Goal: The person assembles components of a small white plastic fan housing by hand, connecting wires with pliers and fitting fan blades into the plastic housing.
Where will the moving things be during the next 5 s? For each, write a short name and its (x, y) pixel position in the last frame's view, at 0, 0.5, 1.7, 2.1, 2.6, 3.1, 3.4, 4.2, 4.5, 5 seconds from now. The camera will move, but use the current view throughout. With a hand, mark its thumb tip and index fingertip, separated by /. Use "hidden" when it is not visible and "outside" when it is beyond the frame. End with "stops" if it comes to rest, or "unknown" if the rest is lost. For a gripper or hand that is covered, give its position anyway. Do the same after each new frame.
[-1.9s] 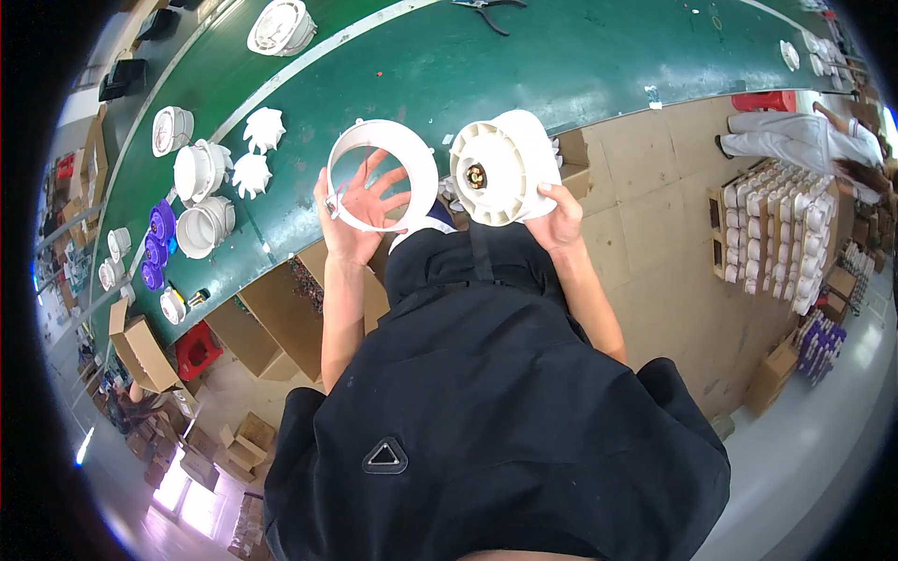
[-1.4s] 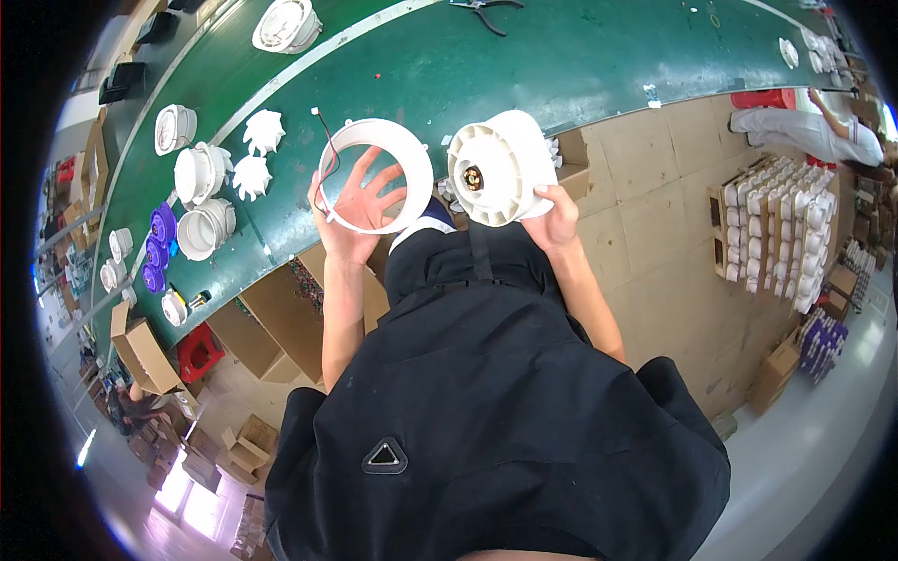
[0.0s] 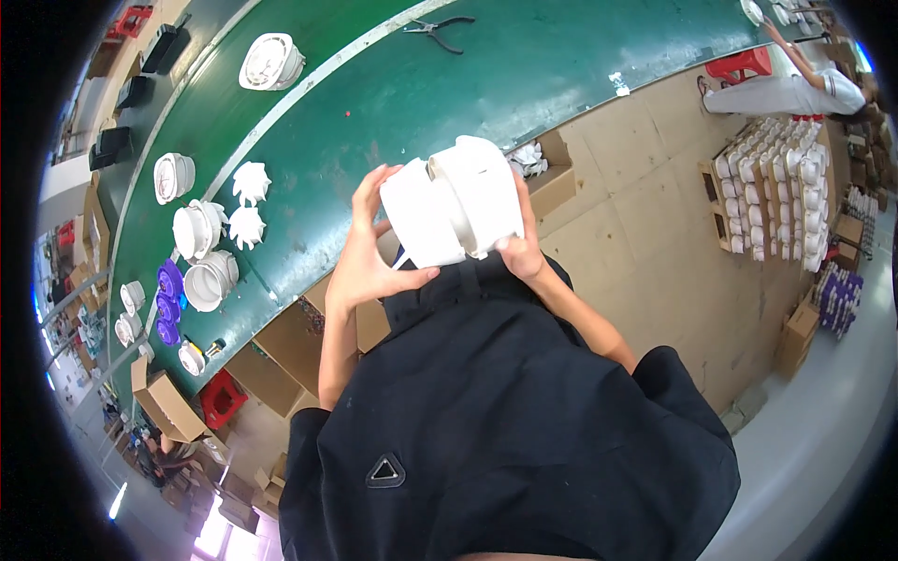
white fan motor housing: (484, 194) (473, 182) (481, 170) (480, 173) (476, 181) (474, 183) (481, 153) (516, 94) (586, 28) (607, 29)
white plastic ring shroud with wire: (421, 215) (417, 214) (433, 196) (428, 216) (433, 218) (436, 217) (451, 166) (517, 88) (601, 21) (622, 23)
white fan motor housing: (268, 60) (268, 60) (268, 60) (268, 60) (268, 60) (268, 60) (268, 60) (268, 60) (268, 60) outside
left hand: (435, 272)/(396, 171) (421, 269)/(401, 191) (460, 235)/(382, 151) (432, 269)/(383, 174) (433, 270)/(381, 172) (438, 267)/(388, 167) (466, 204)/(422, 127) (520, 117)/(507, 63) (614, 47)/(591, 2) (361, 25)/outside
right hand: (495, 245)/(495, 164) (500, 239)/(488, 164) (496, 219)/(506, 155) (505, 219)/(501, 157) (499, 226)/(489, 163) (497, 221)/(486, 162) (510, 143)/(479, 131) (557, 199)/(560, 183) (560, 291)/(562, 281) (551, 308)/(543, 309)

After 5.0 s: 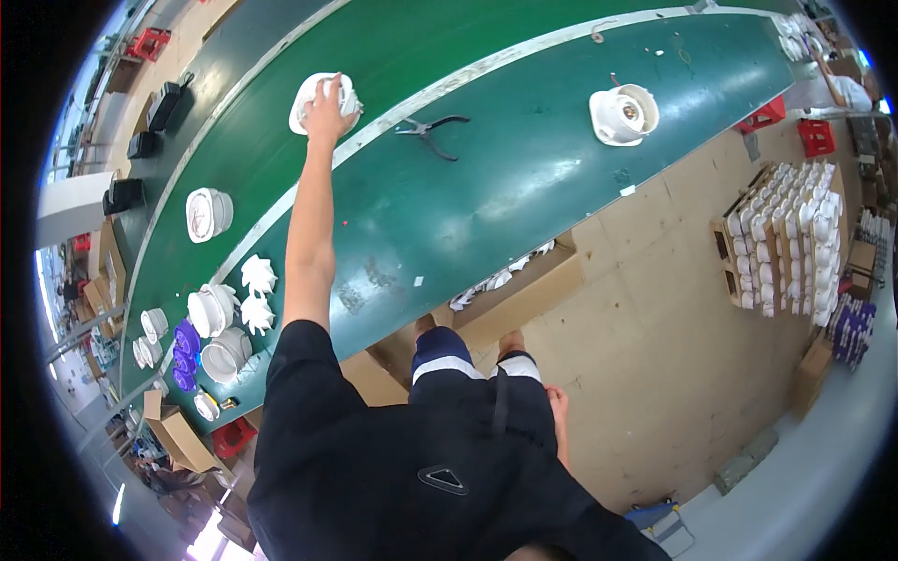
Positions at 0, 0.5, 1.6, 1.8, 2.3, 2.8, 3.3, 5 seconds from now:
white fan motor housing: (323, 105) (336, 226) (310, 269) (322, 261) (333, 248) (328, 280) (294, 277) (310, 341)
white plastic ring shroud with wire: hidden (388, 261) (371, 303) (377, 299) (371, 283) (419, 259) (427, 286) (364, 331)
white fan blade: hidden (355, 212) (542, 302) hidden hidden hidden hidden hidden
left hand: (357, 111)/(342, 75) (309, 230)/(317, 214) (290, 281)/(297, 263) (298, 272)/(307, 254) (316, 264)/(327, 240) (301, 284)/(313, 255) (275, 294)/(281, 258) (324, 328)/(345, 291)
right hand: (550, 389)/(542, 389) (403, 238)/(418, 205) (549, 274)/(546, 275) (549, 280)/(556, 290) (411, 294)/(422, 286) (434, 243)/(411, 239) (457, 300)/(472, 256) (370, 366)/(362, 292)

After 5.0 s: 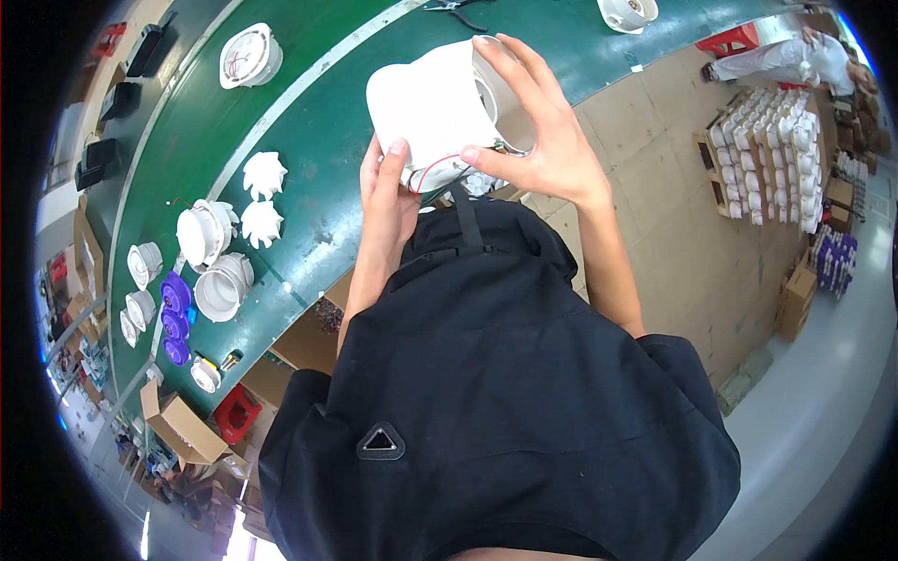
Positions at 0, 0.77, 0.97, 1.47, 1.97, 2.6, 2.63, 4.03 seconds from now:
white fan motor housing: (404, 115) (401, 112) (402, 111) (421, 115) (417, 130) stops
white plastic ring shroud with wire: (474, 101) (476, 103) (478, 102) (467, 106) (420, 127) stops
left hand: (395, 138)/(407, 116) (397, 137)/(404, 114) (397, 135)/(406, 113) (405, 131)/(419, 117) (391, 148)/(403, 154) (390, 137)/(387, 127) stops
right hand: (468, 159)/(484, 49) (471, 152)/(493, 51) (470, 152)/(492, 52) (456, 148)/(471, 74) (415, 160)/(404, 115) stops

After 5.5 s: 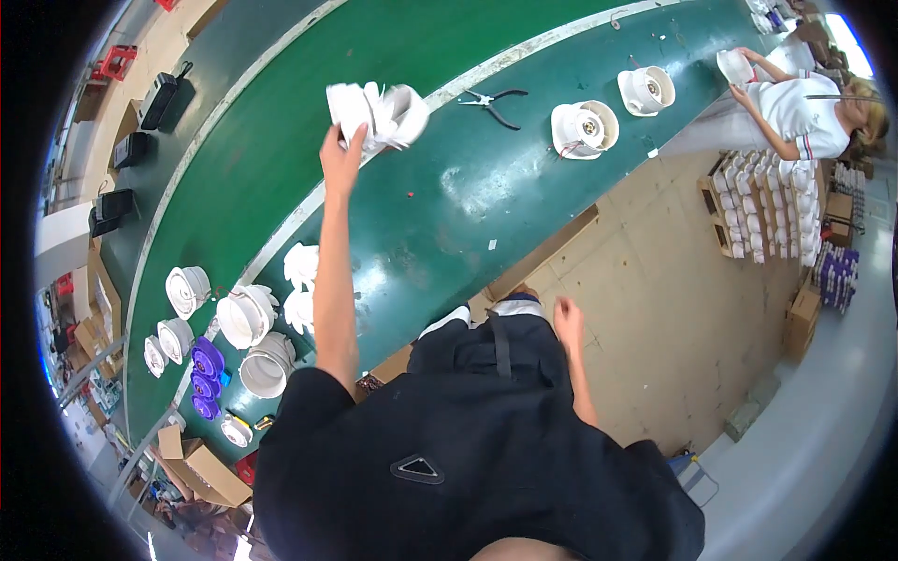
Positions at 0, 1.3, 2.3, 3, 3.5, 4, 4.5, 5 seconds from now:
white fan motor housing: (351, 114) (407, 292) (370, 320) (371, 341) (373, 355) (378, 358) (393, 358) (404, 394)
white plastic ring shroud with wire: (403, 116) (425, 292) (458, 225) (451, 247) (484, 273) (472, 267) (484, 275) (498, 291)
white fan blade: (379, 112) (551, 294) hidden hidden hidden hidden hidden hidden
left hand: (360, 129)/(345, 124) (356, 282)/(361, 265) (370, 281)/(368, 247) (362, 305)/(372, 253) (370, 320)/(370, 257) (350, 321)/(366, 252) (351, 315)/(369, 248) (349, 332)/(377, 250)
right hand: (552, 303)/(555, 297) (579, 268)/(568, 279) (483, 229)/(487, 208) (493, 277)/(495, 211) (497, 286)/(523, 222) (499, 256)/(498, 222) (517, 263)/(518, 230) (545, 271)/(541, 246)

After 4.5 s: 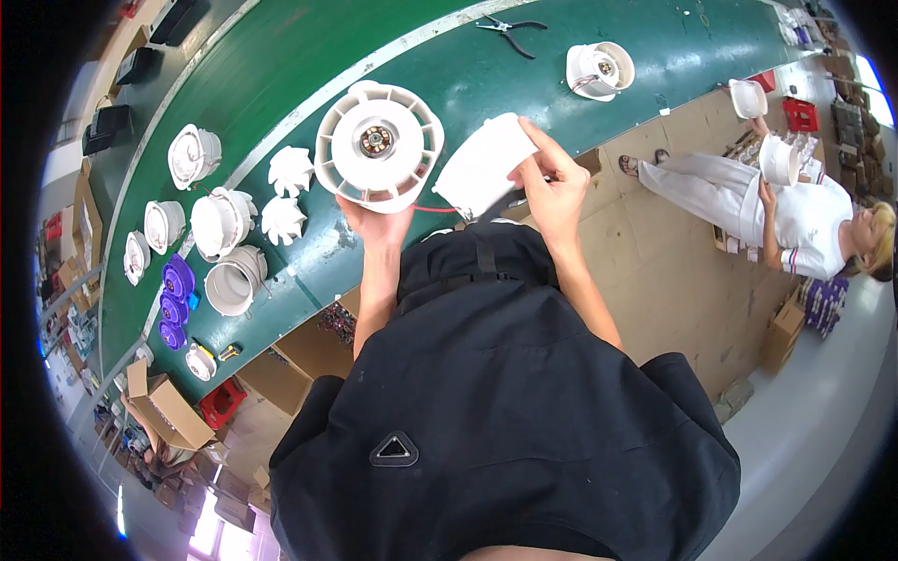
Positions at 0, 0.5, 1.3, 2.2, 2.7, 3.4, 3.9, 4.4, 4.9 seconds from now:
white fan motor housing: (377, 146) (377, 158) (364, 156) (410, 161) (422, 174) (427, 194) (424, 215) (421, 241) (424, 239)
white plastic ring shroud with wire: (485, 167) (499, 180) (509, 209) (534, 201) (492, 180) (499, 193) (502, 240) stops
left hand: (334, 197)/(366, 141) (329, 209)/(375, 138) (316, 215)/(365, 143) (374, 225)/(394, 153) (409, 222)/(429, 161) (390, 187)/(422, 159) (402, 164)/(452, 156) (426, 169)/(477, 175) (430, 168)/(483, 176)
right hand: (522, 158)/(526, 122) (552, 167)/(551, 131) (552, 185)/(566, 163) (562, 170)/(555, 144) (531, 148)/(532, 91) (498, 247)/(502, 143) (522, 294)/(492, 265) (516, 300)/(485, 267) (514, 299)/(483, 262)

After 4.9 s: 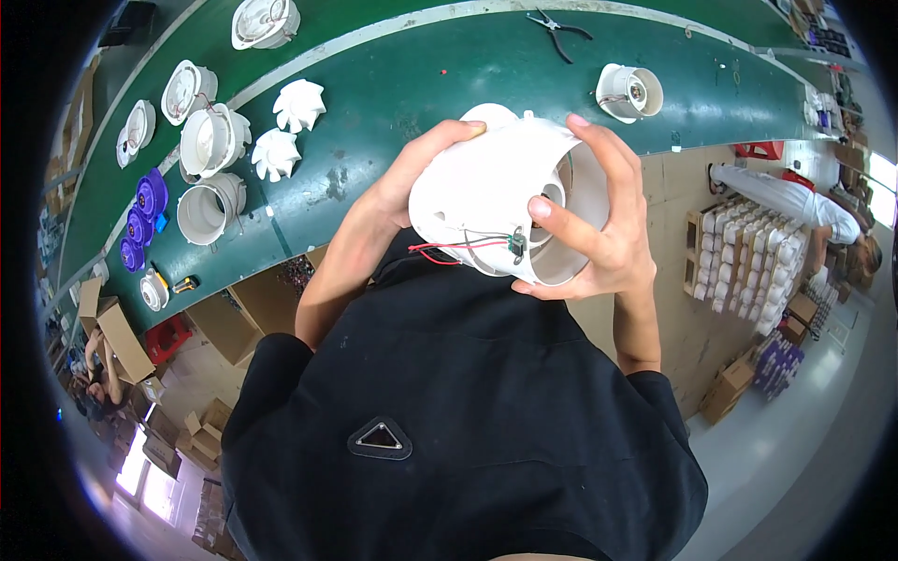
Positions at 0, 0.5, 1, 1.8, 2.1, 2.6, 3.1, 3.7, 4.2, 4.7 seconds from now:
white fan motor housing: (449, 182) (450, 185) (456, 184) (465, 179) (463, 177) (461, 168) (463, 170) (445, 155) (456, 120) (464, 107)
white plastic ring shroud with wire: (532, 199) (533, 204) (530, 206) (522, 191) (526, 191) (528, 189) (530, 190) (481, 181) (466, 109) (465, 101)
left hand: (472, 118)/(513, 143) (477, 120)/(516, 146) (478, 123)/(517, 145) (469, 120)/(505, 132) (470, 117)/(509, 131) (471, 108)/(510, 125) (474, 110)/(515, 128) (419, 118)/(446, 129) (425, 100)/(445, 109) (423, 85)/(415, 85)
right hand: (525, 265)/(523, 207) (528, 271)/(527, 211) (523, 273)/(522, 216) (514, 250)/(521, 161) (520, 256)/(526, 164) (515, 250)/(532, 167) (518, 252)/(528, 170) (589, 166)/(600, 131) (523, 235)/(521, 226) (520, 234)/(518, 226)

